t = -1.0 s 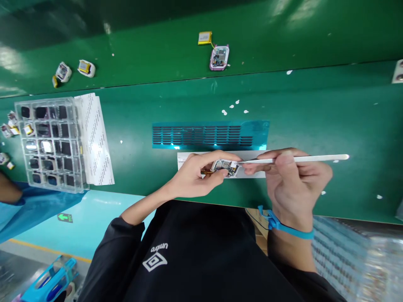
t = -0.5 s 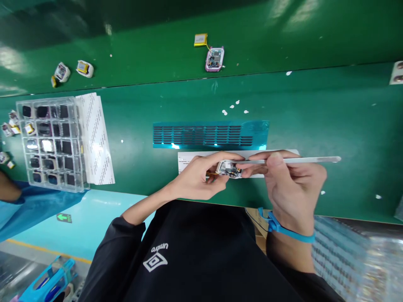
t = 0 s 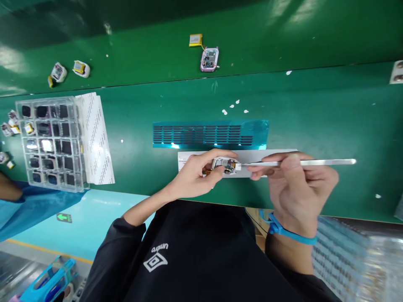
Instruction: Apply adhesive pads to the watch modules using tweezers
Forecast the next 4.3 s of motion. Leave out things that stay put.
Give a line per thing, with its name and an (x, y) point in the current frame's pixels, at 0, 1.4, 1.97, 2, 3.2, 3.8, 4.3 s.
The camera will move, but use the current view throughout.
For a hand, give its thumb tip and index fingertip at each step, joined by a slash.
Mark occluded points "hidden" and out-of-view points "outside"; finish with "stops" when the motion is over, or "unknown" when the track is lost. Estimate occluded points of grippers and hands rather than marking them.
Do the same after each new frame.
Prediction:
metal tweezers: (298, 163) (276, 161) (291, 168) (290, 168) (280, 167) (298, 147) (292, 144)
white watch module with battery: (225, 165) hidden (227, 160) (227, 160) (225, 159) (241, 151) (241, 149)
left hand: (221, 168)/(235, 159) (219, 174)/(226, 174) (234, 168)/(239, 150) (234, 168)/(238, 150) (230, 159)/(239, 151) (234, 151)/(241, 147) (232, 146)/(242, 144)
right hand: (283, 156)/(265, 163) (259, 153)/(247, 160) (268, 158)/(250, 161) (267, 157)/(249, 161) (255, 160)/(244, 158) (272, 144)/(261, 140) (268, 141)/(259, 141)

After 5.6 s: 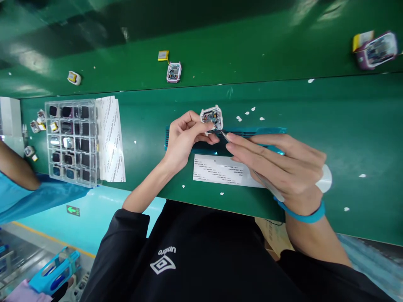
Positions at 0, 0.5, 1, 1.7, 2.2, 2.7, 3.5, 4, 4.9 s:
metal tweezers: (253, 166) (250, 168) (255, 165) (266, 164) (264, 167) (266, 167) (258, 152) (260, 159) (267, 155)
white watch module with battery: (212, 118) (214, 124) (220, 121) (202, 111) (160, 93) (120, 75) stops
purple watch module with battery: (174, 72) (174, 72) (174, 72) (174, 72) (158, 74) (167, 66) (221, 147) (222, 138) (221, 146)
left hand: (214, 123)/(200, 128) (223, 124)/(205, 132) (222, 126)/(218, 123) (203, 113)/(194, 99) (162, 82)/(153, 77) (174, 64)/(164, 68) (237, 149)/(235, 151) (232, 138)/(231, 145) (229, 144)/(236, 149)
right hand: (233, 153)/(222, 149) (231, 154)/(221, 149) (234, 153)/(227, 142) (243, 148)/(240, 138) (240, 150)/(246, 145) (240, 150)/(242, 142) (237, 144)/(233, 139) (236, 145)/(233, 136) (240, 142)/(237, 141)

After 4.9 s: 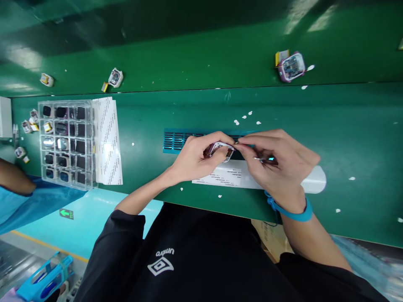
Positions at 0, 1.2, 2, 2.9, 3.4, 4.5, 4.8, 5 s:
metal tweezers: (264, 159) (251, 167) (269, 147) (297, 181) (316, 176) (293, 170) stops
purple watch module with battery: (221, 151) (220, 149) (230, 164) (239, 174) (242, 166) stops
left hand: (228, 148)/(233, 153) (222, 145)/(222, 143) (238, 166)/(232, 157) (243, 175)/(236, 173) (247, 166)/(251, 164) (237, 176)/(253, 163) (236, 175)/(252, 162) (237, 170)/(254, 159)
right hand: (237, 146)/(235, 145) (240, 151)/(224, 147) (230, 156)/(231, 157) (278, 173)/(273, 182) (300, 166)/(288, 170) (276, 162)/(265, 163) stops

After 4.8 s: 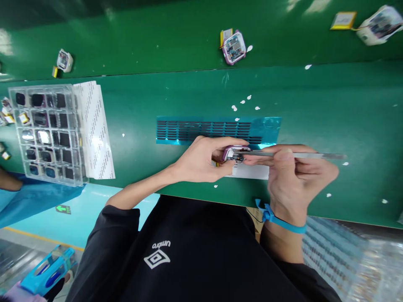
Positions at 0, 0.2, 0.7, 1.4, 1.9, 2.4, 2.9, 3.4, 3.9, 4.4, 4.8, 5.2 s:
metal tweezers: (292, 155) (290, 156) (339, 160) (318, 145) outside (284, 156) (252, 159) (247, 162) (255, 157) (264, 157) (276, 165) (273, 159)
purple watch module with battery: (236, 154) (237, 154) (244, 156) (269, 151) hidden (232, 101) (220, 108) (220, 109) (226, 104) (141, 51) (129, 47) (129, 47)
purple watch module with battery: (234, 48) (234, 48) (234, 48) (234, 48) (234, 48) (234, 48) (234, 48) (234, 48) (234, 48) (234, 48) (180, 46) (241, 135)
small black adhesive strip: hidden hidden hidden hidden (296, 85) (235, 110) (217, 122) hidden hidden hidden hidden hidden
left hand: (233, 164)/(250, 150) (234, 159)/(251, 147) (233, 157)/(247, 152) (251, 147)/(251, 145) (247, 120)/(251, 123) (214, 106)/(211, 116) (215, 112)/(203, 118) (216, 112)/(207, 121) (218, 112)/(212, 102) (157, 54)/(142, 38) (194, 55)/(185, 51) (245, 127)/(241, 118)
right hand: (274, 148)/(261, 147) (273, 148)/(263, 147) (307, 150)/(305, 142) (284, 146)/(277, 141) (337, 127)/(384, 126) (247, 142)/(258, 132) (239, 148)/(228, 145) (233, 150)/(225, 146) (238, 143)/(235, 136) (246, 139)/(249, 136) (256, 152)/(256, 137) (245, 134)/(257, 113)

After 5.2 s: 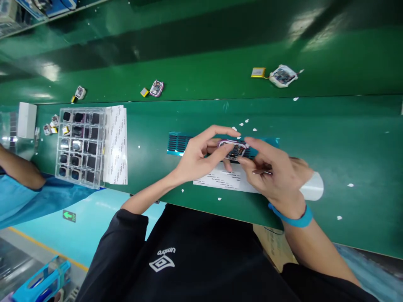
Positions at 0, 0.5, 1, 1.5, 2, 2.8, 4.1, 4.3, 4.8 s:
metal tweezers: (264, 172) (259, 168) (258, 167) (266, 162) (259, 172) (247, 168) (316, 179) (284, 184) (279, 177)
purple watch module with battery: (233, 149) (226, 150) (225, 150) (219, 149) (222, 157) (222, 153) (232, 173) (232, 171) (233, 183)
left hand: (239, 145)/(238, 138) (232, 150)/(238, 144) (228, 152)/(239, 143) (225, 149)/(229, 145) (235, 158)/(233, 156) (225, 155)/(224, 148) (236, 174)/(235, 177) (234, 171)/(234, 173) (227, 179)/(226, 180)
right hand: (242, 150)/(247, 134) (235, 150)/(233, 145) (234, 151)/(230, 144) (236, 153)/(232, 150) (242, 152)/(232, 148) (243, 157)/(224, 146) (340, 158)/(279, 172) (280, 171)/(263, 180) (269, 168)/(261, 174)

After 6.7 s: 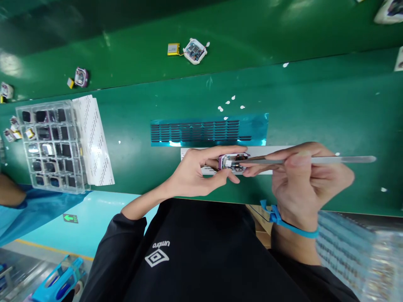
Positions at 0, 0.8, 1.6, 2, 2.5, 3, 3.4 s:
metal tweezers: (303, 160) (298, 161) (295, 147) (296, 143) (334, 140) (235, 150) (221, 154)
purple watch module with battery: (232, 162) (231, 160) (239, 150) (242, 150) (243, 152) (188, 108) (185, 111)
small black adhesive strip: hidden hidden hidden hidden (266, 103) (193, 116) (187, 120)
left hand: (232, 173)/(251, 154) (232, 169)/(245, 150) (234, 151)/(242, 148) (235, 148)/(244, 148) (236, 147)/(244, 149) (186, 106)/(187, 113) (188, 110)/(176, 119)
right hand: (291, 153)/(271, 158) (277, 153)/(257, 155) (274, 144)/(266, 141) (274, 142)/(264, 140) (290, 128)/(282, 117) (221, 144)/(209, 141) (211, 150)/(193, 151)

